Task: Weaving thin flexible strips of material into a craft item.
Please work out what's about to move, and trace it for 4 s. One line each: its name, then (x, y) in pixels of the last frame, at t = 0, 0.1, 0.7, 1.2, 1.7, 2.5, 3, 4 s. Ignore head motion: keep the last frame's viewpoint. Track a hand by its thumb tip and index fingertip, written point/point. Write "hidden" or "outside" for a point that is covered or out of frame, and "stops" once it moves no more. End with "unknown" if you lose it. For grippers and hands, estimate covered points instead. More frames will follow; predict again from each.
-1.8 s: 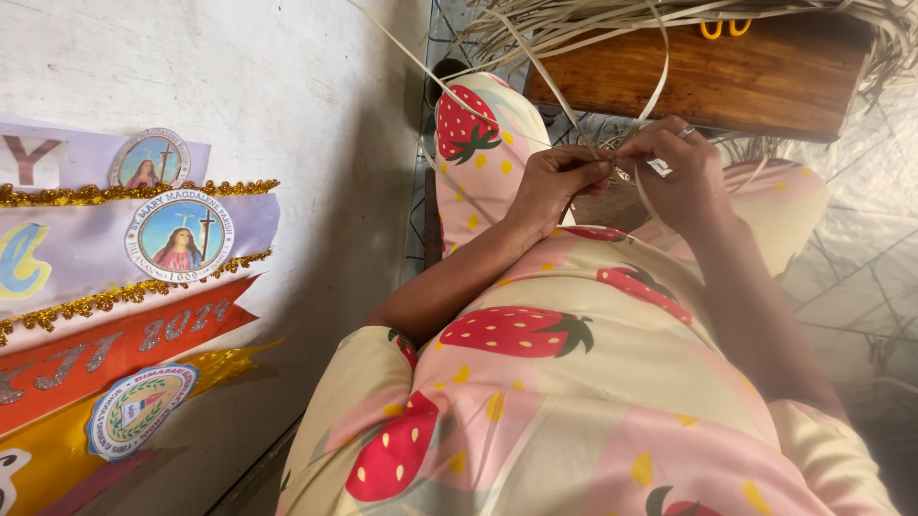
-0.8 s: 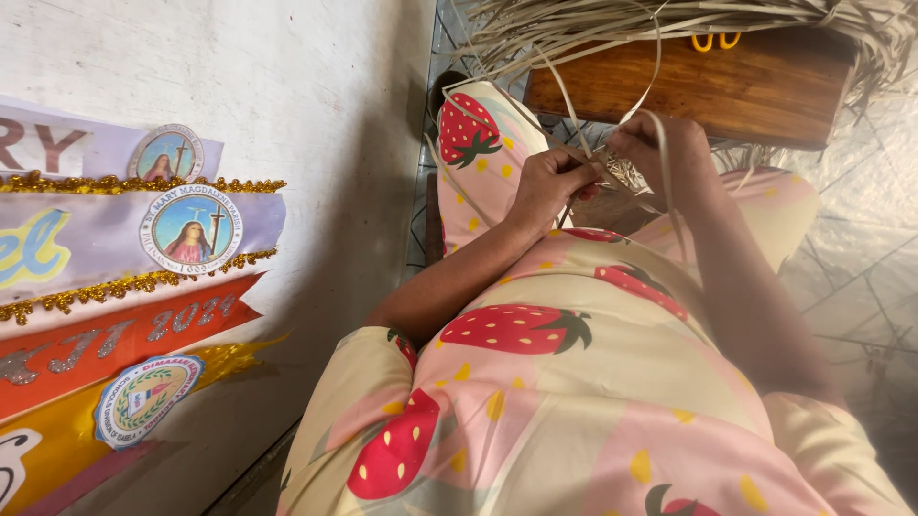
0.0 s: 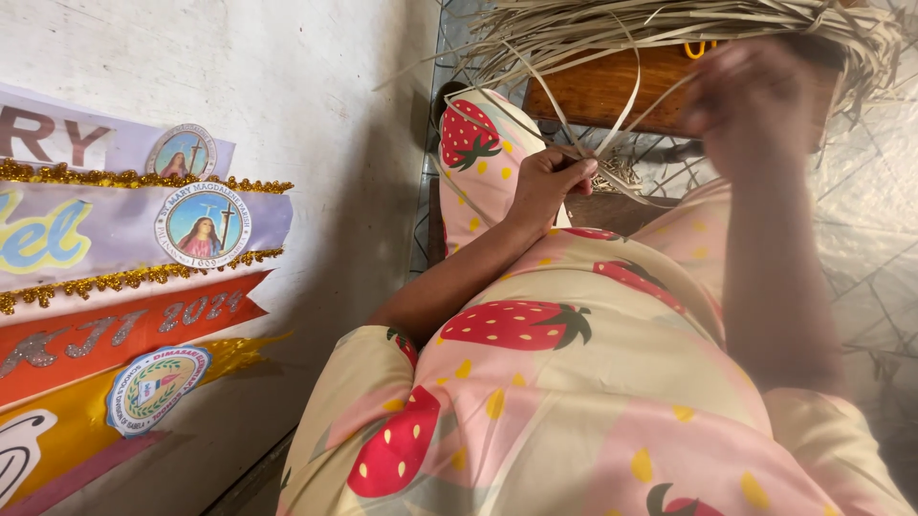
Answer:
partly woven palm strip piece: (591, 159) (589, 158) (596, 159) (567, 168) (548, 162) (529, 148) (537, 142) (525, 140)
left hand: (589, 165)/(589, 164) (586, 163)/(589, 158) (598, 175)/(597, 178) (577, 162)/(573, 157) (558, 149)/(558, 147) (531, 141)/(533, 127) (544, 138)/(549, 126) (530, 130)/(534, 122)
right hand: (725, 53)/(729, 59) (809, 29)/outside (586, 145)/(588, 140) (491, 278)/(482, 278) (513, 280)/(506, 277) (714, 72)/(710, 57) (681, 56)/(666, 41) (633, 52)/(629, 55)

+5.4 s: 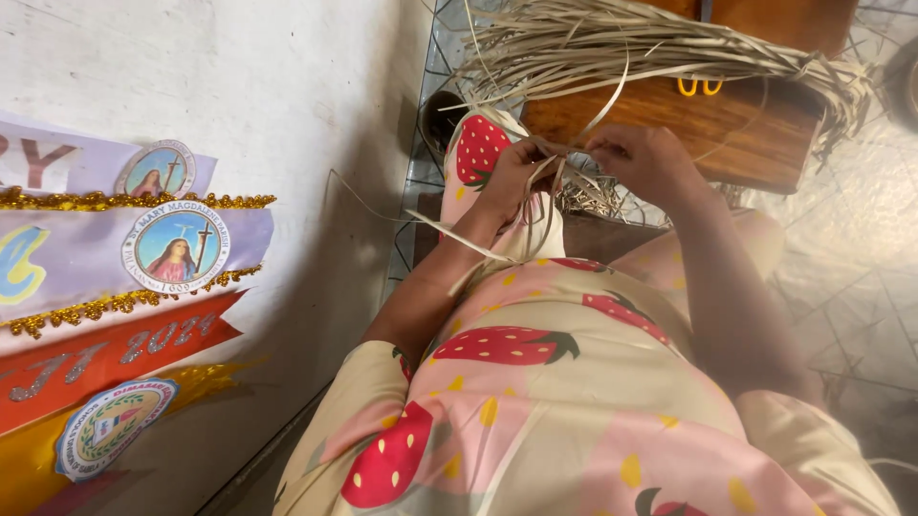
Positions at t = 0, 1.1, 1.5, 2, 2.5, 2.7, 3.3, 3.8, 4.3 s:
partly woven palm strip piece: (559, 161) (559, 154) (564, 158) (564, 157) (572, 159) (572, 159) (576, 157) (574, 165) (577, 155)
single dried palm strip: (717, 148) (686, 151) (678, 164) (689, 160) (677, 160) (672, 162) (665, 155) (674, 168) (687, 175)
left hand: (558, 160)/(557, 152) (563, 159)/(562, 154) (566, 163)/(565, 154) (563, 163)/(565, 157) (565, 165)/(564, 166) (569, 168)/(561, 171) (569, 167)/(572, 157) (571, 176)/(575, 168) (567, 164)/(563, 158)
right hand: (600, 163)/(595, 148) (596, 166)/(599, 157) (581, 174)/(583, 162) (611, 172)/(618, 166) (596, 180)/(601, 172) (590, 179)/(595, 170) (581, 173)/(588, 165) (584, 168)/(584, 169) (595, 157)/(598, 154)

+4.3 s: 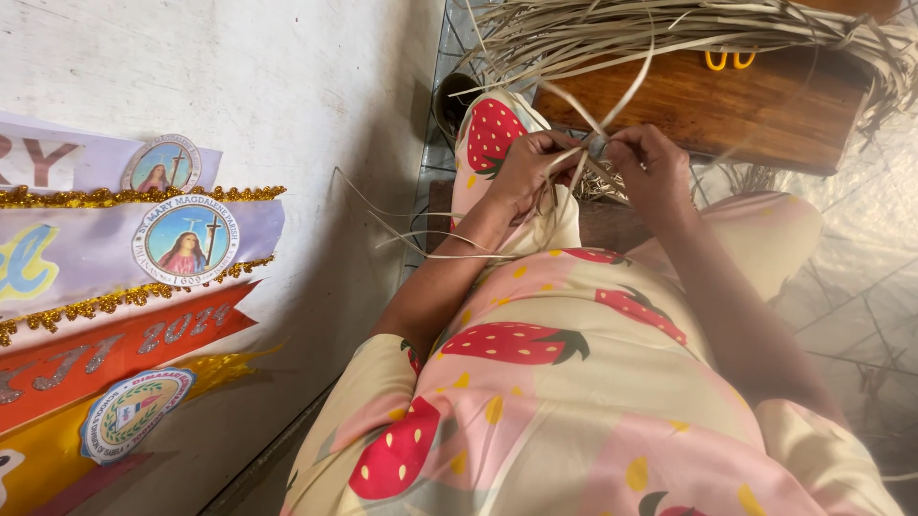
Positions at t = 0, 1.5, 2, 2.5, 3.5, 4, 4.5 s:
partly woven palm strip piece: (592, 145) (588, 157) (585, 157) (583, 159) (581, 161) (580, 168) (578, 168)
left hand: (581, 155)/(577, 148) (587, 164)/(586, 156) (585, 163)/(586, 153) (584, 168)/(585, 158) (576, 165)/(577, 161) (579, 177)/(583, 181) (581, 177)/(585, 171)
right hand: (611, 147)/(614, 144) (599, 150)/(596, 149) (592, 156)/(592, 154) (597, 166)/(594, 156) (644, 121)/(644, 121) (568, 150)/(565, 145) (573, 136)/(574, 136)

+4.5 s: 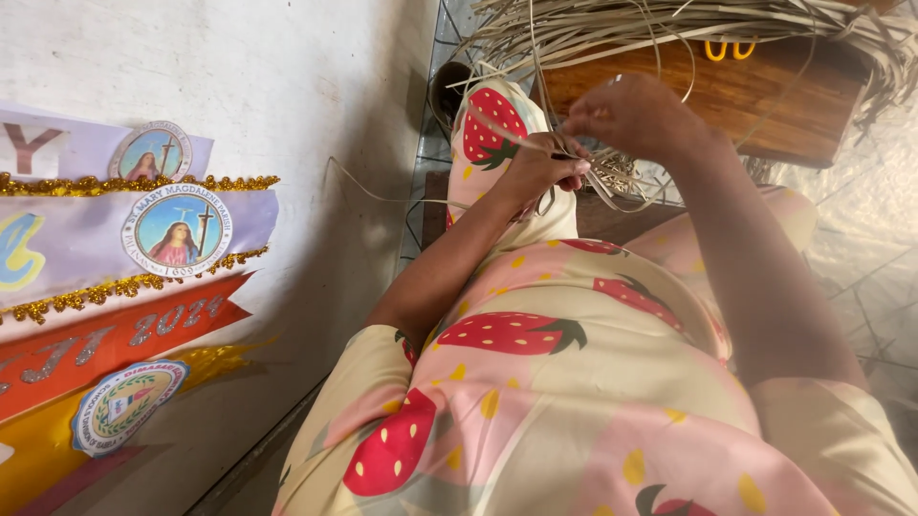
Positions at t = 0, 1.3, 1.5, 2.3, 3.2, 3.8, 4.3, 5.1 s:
partly woven palm strip piece: (578, 158) (575, 119) (575, 124) (616, 118) (638, 107) (658, 100) stops
left hand: (582, 167)/(585, 160) (550, 125)/(563, 65) (558, 119)/(565, 57) (607, 141)/(612, 73) (660, 35)/(642, 41) (627, 124)/(626, 119) (641, 114)/(640, 125) (646, 110)/(634, 114)
right hand: (573, 124)/(575, 124) (583, 129)/(580, 98) (582, 143)/(572, 105) (615, 134)/(621, 119) (636, 116)/(642, 105) (663, 93)/(672, 94) stops

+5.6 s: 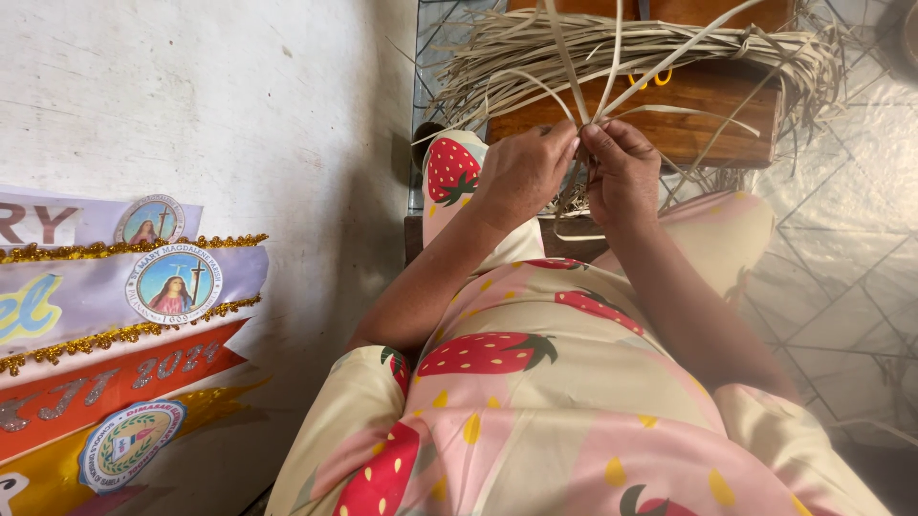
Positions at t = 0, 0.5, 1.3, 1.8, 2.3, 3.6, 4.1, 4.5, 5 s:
partly woven palm strip piece: (588, 126) (566, 145) (569, 155) (567, 159) (560, 166) (606, 135) (621, 133) (629, 131) (642, 141)
left hand: (569, 139)/(572, 142) (624, 64)/(620, 67) (567, 127)/(554, 130) (585, 108)/(571, 116) unknown
right hand: (591, 126)/(598, 131) (567, 156)/(571, 147) (574, 168)/(576, 162) (577, 174)/(577, 162) (557, 174)/(564, 167) (616, 139)/(617, 134) (607, 142)/(607, 136) (628, 131)/(626, 128) (641, 145)/(639, 140)

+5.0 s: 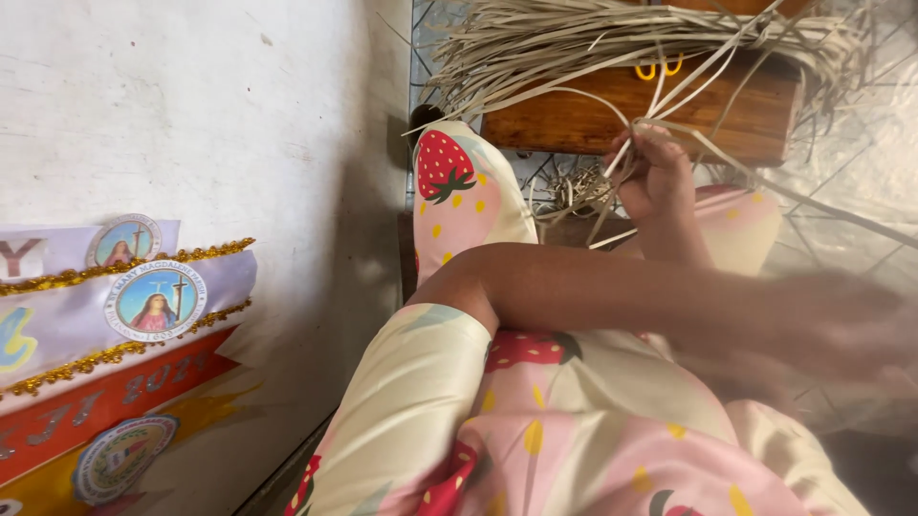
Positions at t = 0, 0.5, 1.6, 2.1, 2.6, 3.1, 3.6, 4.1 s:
partly woven palm strip piece: (641, 130) (737, 110) (695, 145) (680, 150) (698, 157) (698, 145) (671, 136) (646, 141)
single dried palm strip: hidden hidden (361, 150) (516, 124) (633, 74) (528, 62) (568, 95) (597, 154)
left hand: (862, 389)/(901, 389) (640, 38)/(649, 24) (373, 170)/(375, 149) (519, 115)/(504, 94) (631, 70)/(622, 82) (518, 81)/(526, 72) (557, 109)/(564, 98) (590, 166)/(591, 164)
right hand: (640, 134)/(638, 130) (734, 120)/(725, 120) (696, 151)/(701, 141) (684, 159)/(680, 153) (700, 165)/(697, 160) (701, 151)/(707, 143) (667, 137)/(677, 130) (643, 144)/(649, 137)

